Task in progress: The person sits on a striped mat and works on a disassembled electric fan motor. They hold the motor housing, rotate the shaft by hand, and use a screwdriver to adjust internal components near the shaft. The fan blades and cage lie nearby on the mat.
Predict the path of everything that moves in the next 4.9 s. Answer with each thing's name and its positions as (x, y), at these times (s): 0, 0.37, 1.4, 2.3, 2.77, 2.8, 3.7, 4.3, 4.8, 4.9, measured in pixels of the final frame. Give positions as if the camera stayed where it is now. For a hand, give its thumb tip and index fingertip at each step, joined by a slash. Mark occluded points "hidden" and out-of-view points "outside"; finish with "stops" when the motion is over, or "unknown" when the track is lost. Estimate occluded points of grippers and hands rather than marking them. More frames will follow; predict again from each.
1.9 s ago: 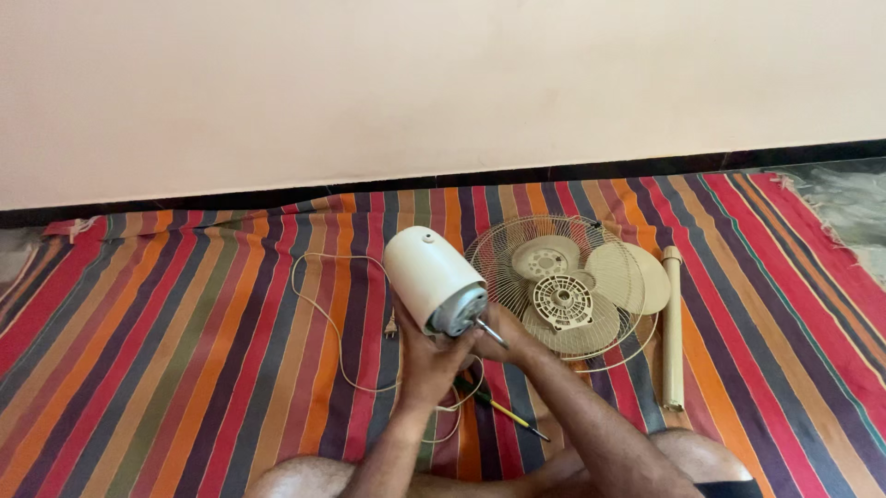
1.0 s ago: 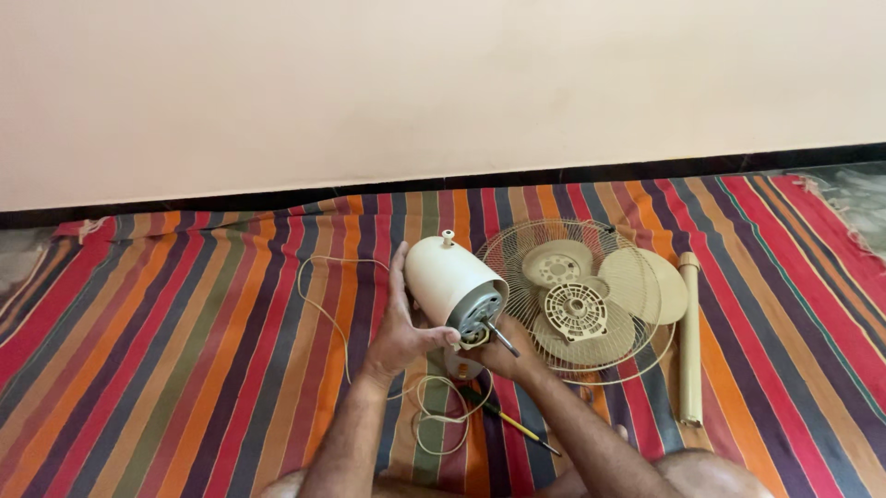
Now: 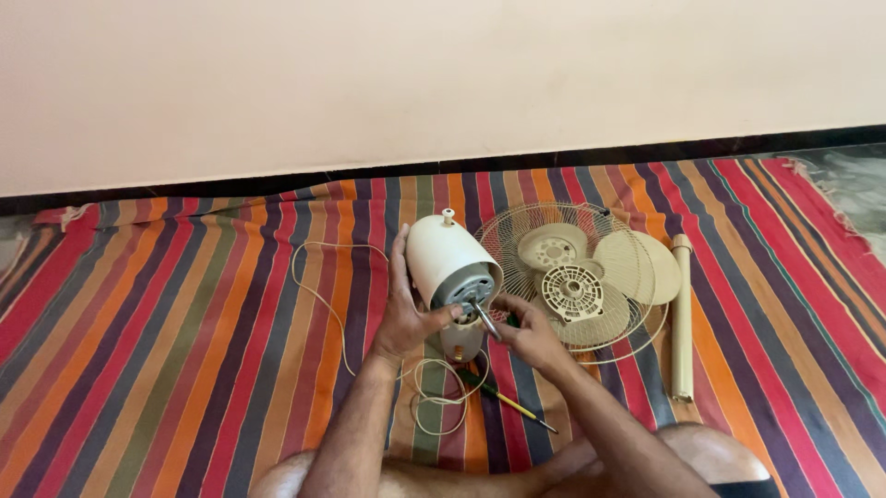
cream fan motor unit: (453, 267) (454, 259) (439, 259) (449, 253) (438, 246) (437, 245) (443, 249) (445, 244) stops
small green screwdriver: (511, 318) (489, 381) (532, 389) stops
left hand: (460, 311)/(404, 228) (461, 300)/(411, 219) (448, 295)/(390, 225) (455, 292)/(394, 219) (443, 278)/(384, 219) (442, 277)/(383, 219) (446, 278)/(385, 217) (440, 272)/(392, 216) (459, 271)/(399, 223) (460, 270)/(406, 230)
right hand: (488, 324)/(485, 303) (499, 381)/(492, 372) (555, 312)/(613, 260) (470, 293)/(480, 280) (463, 282)/(473, 275) (462, 281)/(474, 275) (483, 299)/(491, 289) (473, 303)/(485, 296) (477, 295)/(491, 291) (476, 295)/(489, 291)

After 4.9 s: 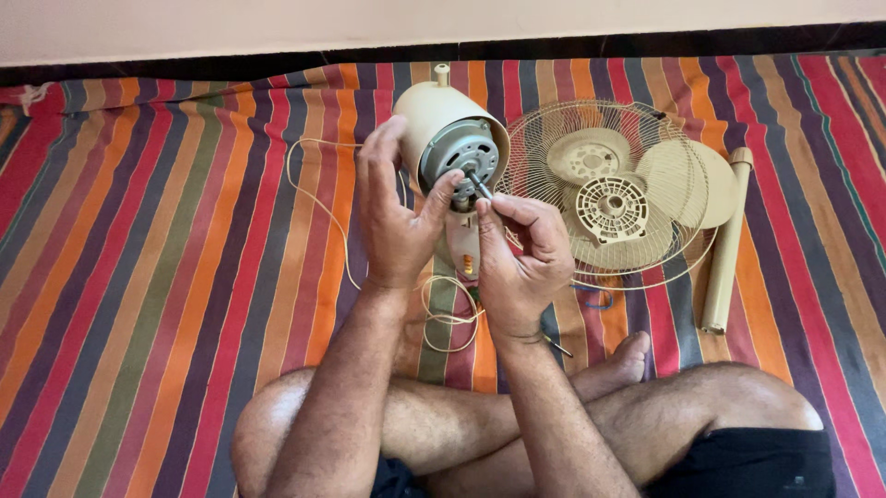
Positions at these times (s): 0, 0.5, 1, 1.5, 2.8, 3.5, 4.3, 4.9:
cream fan motor unit: (451, 140) (453, 136) (457, 133) (455, 130) (483, 129) (475, 131) (474, 132) (472, 138)
left hand: (464, 177)/(399, 121) (452, 171)/(433, 140) (456, 174)/(441, 139) (459, 169)/(450, 131) (460, 195)/(479, 135) (445, 196)/(468, 139) (462, 204)/(459, 175) (472, 194)/(473, 135)
right hand: (482, 207)/(498, 203) (474, 206)/(488, 204) (477, 210)/(490, 208) (501, 168)/(493, 127) (471, 198)/(532, 127) (472, 192)/(523, 134) (475, 192)/(527, 138) (478, 201)/(521, 144)

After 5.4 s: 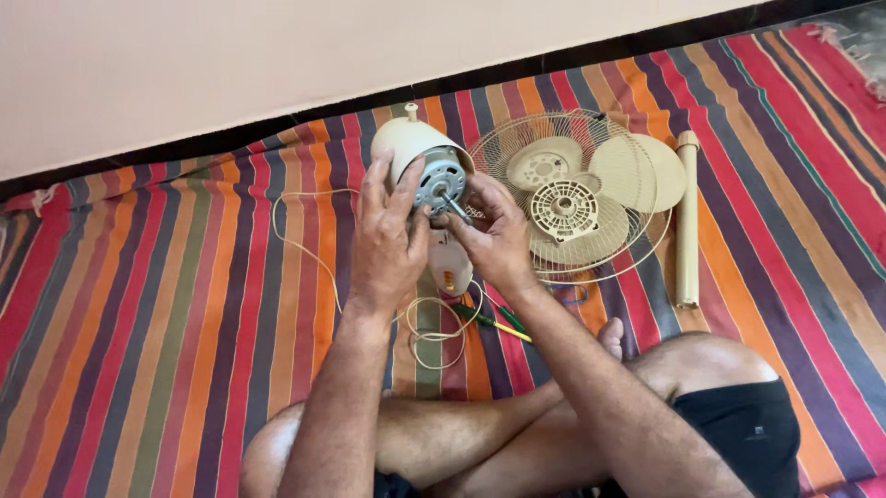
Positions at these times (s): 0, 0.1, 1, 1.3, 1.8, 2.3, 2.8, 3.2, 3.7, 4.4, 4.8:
cream fan motor unit: (422, 165) (422, 163) (428, 170) (428, 169) (421, 172) (421, 173) (414, 174) (410, 173) stops
round slotted motor cover: (563, 209) (563, 209) (563, 209) (563, 209) (563, 209) (563, 209) (563, 209) (562, 211) (559, 210) (502, 222) (458, 248)
left hand: (426, 210)/(420, 159) (421, 210)/(418, 161) (429, 234)/(434, 173) (428, 236)/(433, 175) (435, 239)/(424, 178) (432, 240)/(421, 179) (428, 237)/(413, 177) stops
right hand: (446, 215)/(461, 171) (446, 218)/(458, 176) (469, 193)/(471, 178) (474, 196)/(463, 166) (529, 168)/(509, 151) (503, 187)/(495, 174) (485, 187)/(485, 176) (569, 197)/(579, 179) (536, 240)/(585, 175) (468, 282)/(549, 166) (421, 293)/(502, 207)

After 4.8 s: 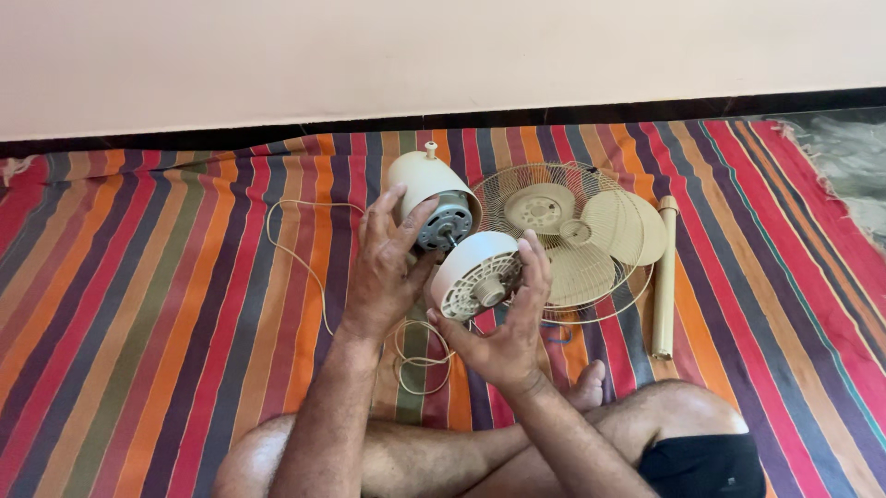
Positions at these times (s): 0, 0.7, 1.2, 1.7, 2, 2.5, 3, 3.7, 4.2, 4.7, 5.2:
round slotted motor cover: (478, 275) (463, 265) (455, 256) (456, 257) (465, 260) (466, 264) (451, 254) (449, 256) (451, 251) (465, 261) (463, 268)
left hand: (441, 259)/(436, 201) (434, 260)/(434, 202) (435, 270)/(446, 212) (426, 292)/(438, 228) (410, 250)/(418, 197) (424, 226)/(412, 171) (430, 223)/(403, 173) (434, 234)/(400, 172) (422, 228)/(391, 169) (430, 230)/(387, 174) (438, 246)/(387, 178)
right hand: (433, 314)/(528, 243) (422, 308)/(518, 236) (419, 304)/(512, 225) (424, 305)/(507, 224) (437, 306)/(513, 224) (435, 312)/(512, 228) (418, 299)/(508, 225) (415, 296)/(504, 227) (418, 292)/(509, 230) (432, 300)/(525, 234) (431, 309)/(521, 238)

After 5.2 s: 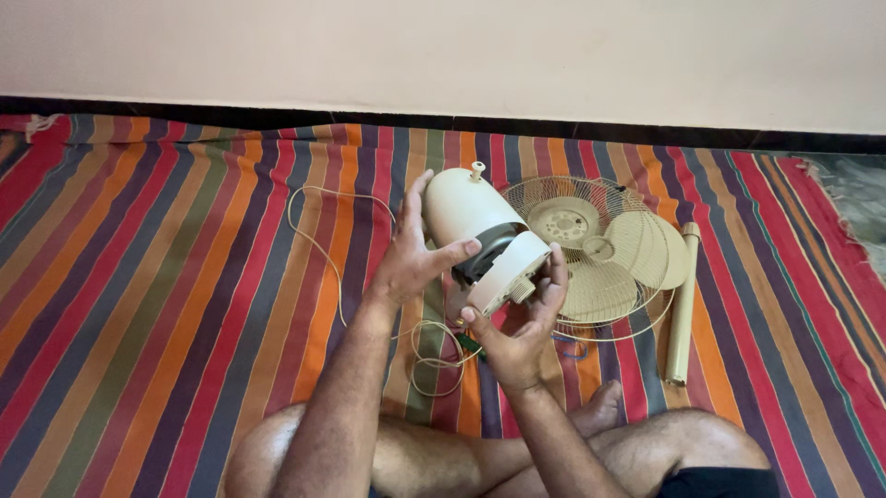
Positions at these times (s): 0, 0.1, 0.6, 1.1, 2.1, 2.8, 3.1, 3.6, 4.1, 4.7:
round slotted motor cover: (508, 274) (514, 277) (518, 286) (521, 292) (509, 271) (526, 284) (514, 267) (502, 255) stops
left hand: (475, 249)/(424, 175) (481, 248)/(427, 173) (471, 240)/(423, 173) (467, 237)/(421, 175) (467, 234)/(419, 171) (475, 236)/(425, 173) (473, 237)/(427, 174) (468, 234)/(423, 174) (459, 230)/(421, 175) (460, 219)/(418, 176)
right hand: (463, 311)/(558, 248) (467, 315)/(566, 254) (470, 321)/(571, 266) (471, 326)/(573, 273) (460, 309)/(559, 251) (482, 320)/(580, 263) (465, 302)/(565, 247) (459, 297)/(553, 228) (455, 287)/(547, 228) (454, 284)/(544, 228)

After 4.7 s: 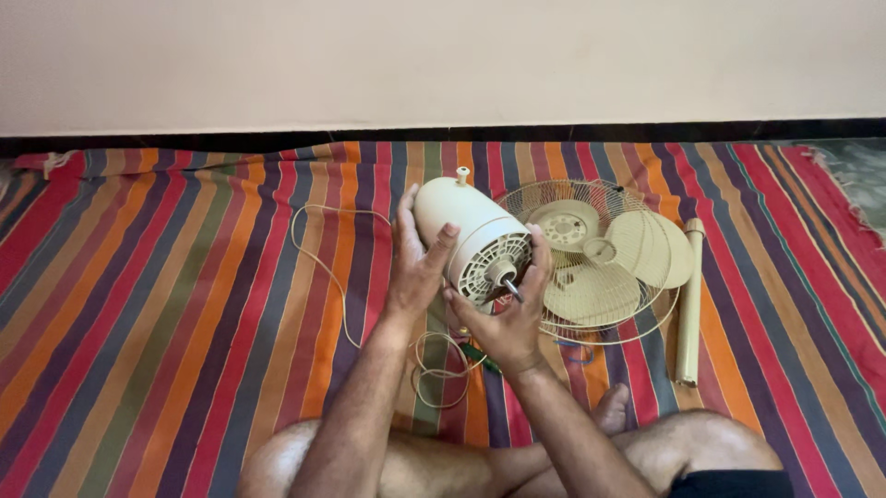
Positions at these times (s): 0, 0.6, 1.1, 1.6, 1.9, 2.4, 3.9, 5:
cream fan motor unit: (460, 227) (458, 228) (459, 230) (457, 230) (466, 223) (468, 231) (474, 238) (486, 234)
round slotted motor cover: (491, 261) (494, 265) (493, 266) (492, 264) (500, 259) (502, 266) (480, 283) (492, 274)
left hand: (453, 228)/(411, 187) (445, 222)/(420, 190) (442, 224)/(419, 197) (437, 224)/(418, 195) (454, 243)/(421, 194) (462, 253)/(424, 197) (463, 310)/(422, 193) (493, 309)/(466, 215)
right hand: (451, 292)/(537, 232) (452, 303)/(540, 235) (444, 297)/(535, 231) (446, 291)/(538, 227) (458, 290)/(548, 224) (454, 289)/(549, 229) (511, 284)/(507, 208) (496, 206)/(495, 180)

